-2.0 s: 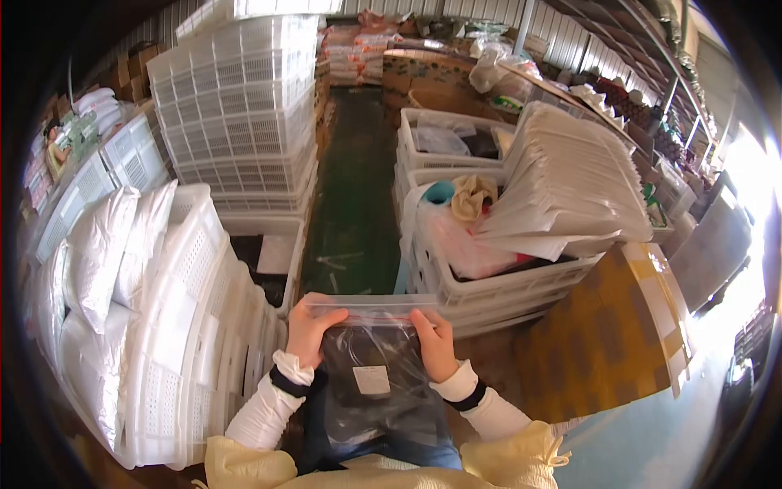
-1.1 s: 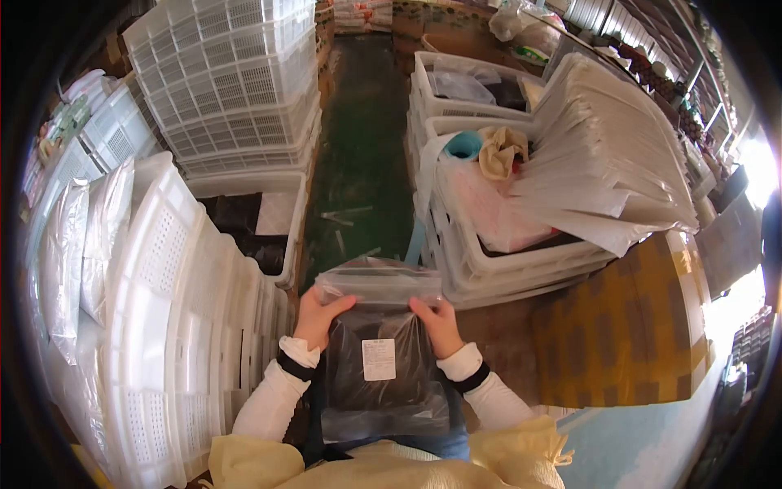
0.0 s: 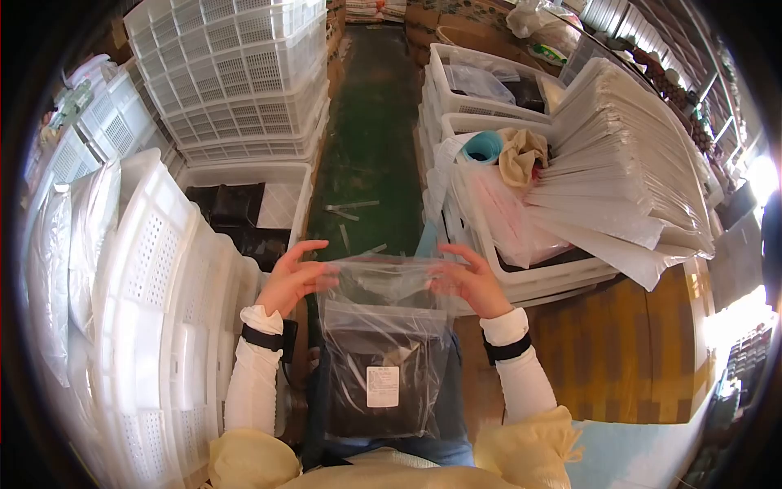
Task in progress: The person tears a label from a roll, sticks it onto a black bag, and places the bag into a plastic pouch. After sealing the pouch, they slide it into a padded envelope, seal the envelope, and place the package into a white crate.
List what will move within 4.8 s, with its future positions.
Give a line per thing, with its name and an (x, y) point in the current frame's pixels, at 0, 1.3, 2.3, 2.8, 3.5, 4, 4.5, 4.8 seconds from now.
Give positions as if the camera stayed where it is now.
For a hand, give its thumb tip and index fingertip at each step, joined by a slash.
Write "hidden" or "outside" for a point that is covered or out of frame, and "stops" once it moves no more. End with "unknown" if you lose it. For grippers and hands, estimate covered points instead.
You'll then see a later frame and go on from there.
clear zip pouch with labeled black bag: (381, 352) (388, 353) (385, 352) (390, 366) (395, 368) (394, 370) (386, 353) (384, 350)
left hand: (322, 264)/(329, 255) (324, 271)/(319, 265) (325, 261)/(322, 258) (422, 320)/(425, 298) (398, 327)/(398, 320) (403, 324)/(400, 316) (332, 267)/(328, 248) (322, 259)/(324, 258)
right hand: (448, 265)/(440, 257) (468, 298)/(469, 290) (458, 282)/(463, 272) (448, 307)/(438, 291) (426, 312)/(423, 306) (431, 318)/(431, 311) (455, 284)/(460, 281) (457, 272)/(468, 253)

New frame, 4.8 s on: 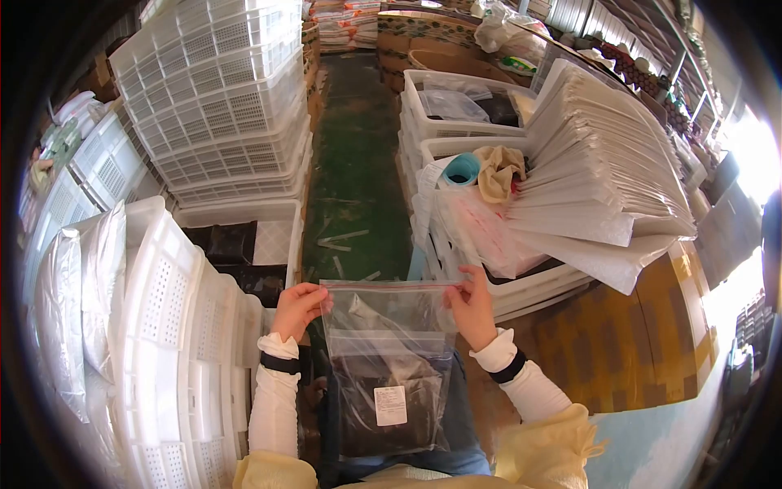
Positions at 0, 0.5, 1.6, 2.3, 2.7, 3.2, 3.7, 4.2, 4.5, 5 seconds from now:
left hand: (321, 291)/(322, 289) (343, 340)/(345, 332) (357, 342)/(359, 336) (335, 309)/(336, 309) (326, 307)/(329, 308) (332, 306)/(336, 307) (343, 308)/(345, 309) stops
right hand: (448, 290)/(457, 271) (430, 348)/(423, 346) (439, 320)/(433, 322) (447, 316)/(440, 317) (446, 316)/(439, 316) (447, 316)/(439, 317) (448, 316)/(439, 318) (381, 299)/(377, 281) (351, 310)/(354, 305) (360, 307)/(362, 303)

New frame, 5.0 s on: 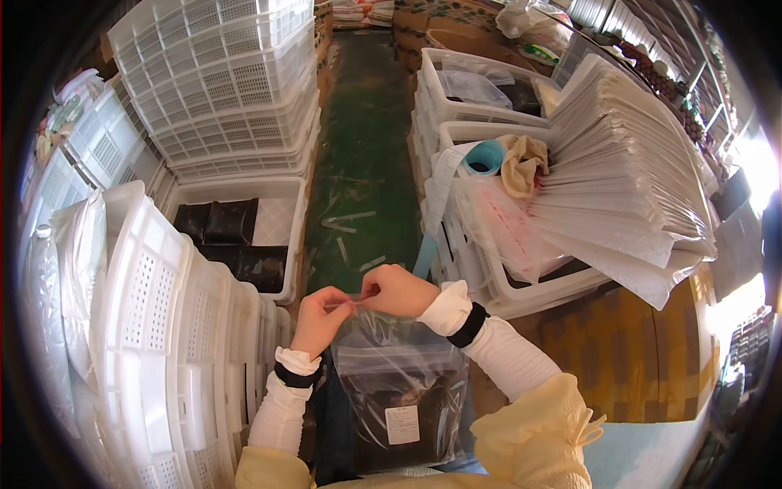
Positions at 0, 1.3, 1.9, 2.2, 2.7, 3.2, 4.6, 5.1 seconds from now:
clear zip pouch with labeled black bag: (401, 385) (406, 390) (405, 390) (406, 391) (408, 392) (406, 393) (412, 417) (409, 416)
left hand: (350, 308)/(351, 303) (381, 306)/(380, 304) (375, 305)/(374, 301) (394, 305)/(392, 301) (413, 311)/(412, 308) (407, 312)/(401, 307) (431, 419)/(445, 393) (436, 444)/(450, 406)
right hand: (368, 304)/(369, 299) (400, 305)/(403, 301) (410, 304)/(416, 299) (421, 307)/(428, 303) (438, 306)/(443, 307) (460, 308)/(463, 307) (471, 423)/(465, 416) (467, 421)/(461, 411)

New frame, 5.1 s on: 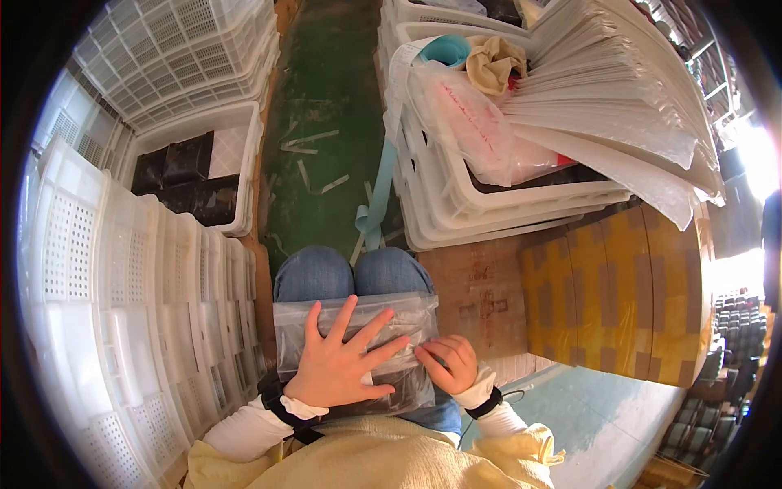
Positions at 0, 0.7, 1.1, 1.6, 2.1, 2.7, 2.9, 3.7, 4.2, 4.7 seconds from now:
clear zip pouch with labeled black bag: (358, 355) (358, 354) (358, 354) (359, 352) (358, 353) (359, 352) (358, 353) (352, 357) (354, 372) (368, 343)
right hand: (429, 362)/(420, 348) (418, 354)/(409, 343) (416, 355)/(410, 343) (440, 343)/(431, 352) (425, 351)/(431, 359) (430, 346)/(432, 357) (419, 352)/(420, 358) (380, 353)/(419, 293) (378, 378)/(388, 320) (405, 328)/(393, 311)

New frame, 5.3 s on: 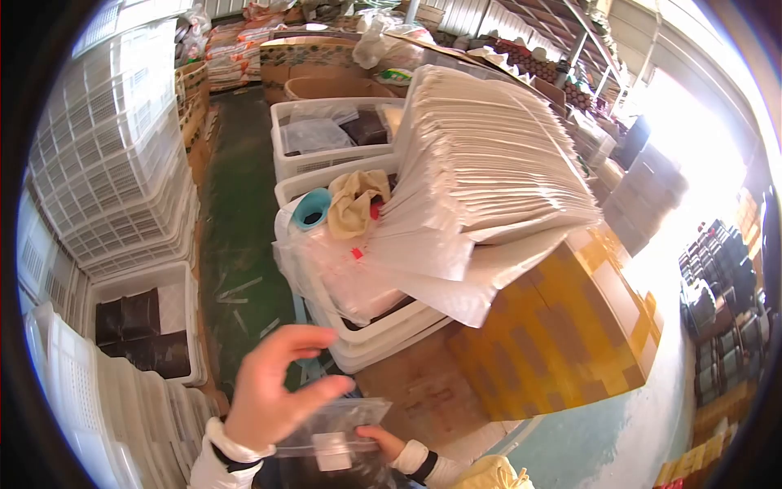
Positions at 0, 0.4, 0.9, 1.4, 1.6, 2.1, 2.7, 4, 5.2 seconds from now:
clear zip pouch with labeled black bag: (332, 443) (327, 444) (301, 448) (290, 464) (300, 457) (304, 451) (319, 463) (325, 466) (329, 459)
white padded envelope: hidden (477, 236) (229, 209) (203, 328) (240, 341) (217, 378) (280, 400) (227, 398) (263, 381)
left hand: (347, 384)/(325, 325) (408, 277)/(412, 261) (148, 322)/(149, 310) (210, 399)/(182, 376) (193, 404)/(154, 379) (205, 399)/(202, 371) (316, 450)/(282, 426) (246, 432)/(221, 395) (268, 470)/(241, 449)
right hand: (355, 429)/(342, 428) (342, 435)/(337, 423) (328, 443)/(331, 428) (250, 369)/(252, 347) (266, 378)/(272, 349) (312, 414)/(299, 399) (347, 450)/(358, 430) (356, 448)/(342, 429) (355, 453)/(352, 437)

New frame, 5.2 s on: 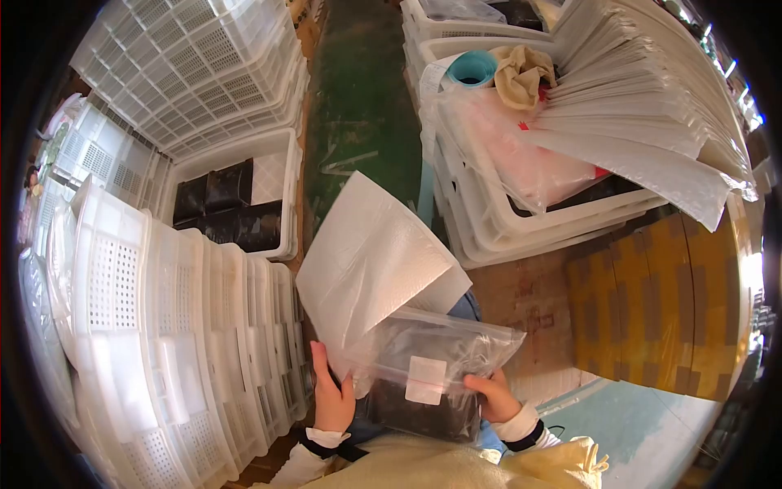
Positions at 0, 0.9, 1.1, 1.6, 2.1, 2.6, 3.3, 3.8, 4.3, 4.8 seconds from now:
clear zip pouch with labeled black bag: (430, 373) (421, 340) (418, 341) (425, 345) (437, 343) (446, 346) (438, 345) (439, 348) (450, 349) (428, 335)
white padded envelope: (373, 263) (347, 282) (351, 285) (351, 282) (348, 285) (365, 269) (365, 270) (360, 269) (363, 281) (348, 274)
left hand: (349, 374)/(323, 344) (346, 380)/(329, 354) (343, 377)/(325, 354) (328, 362)/(320, 350) (356, 347)/(338, 331) (398, 338)/(405, 304) (347, 347)/(352, 304) (357, 305)/(351, 304) (390, 359)/(393, 345) (287, 339)/(299, 332)
right hand: (466, 373)/(463, 351) (475, 332)/(451, 322) (464, 341)/(448, 328) (468, 352)/(453, 339) (458, 364)/(448, 346) (518, 370)/(466, 339) (474, 339)/(459, 328) (475, 342)/(463, 328) (466, 340)/(446, 331) (463, 332)/(439, 322)

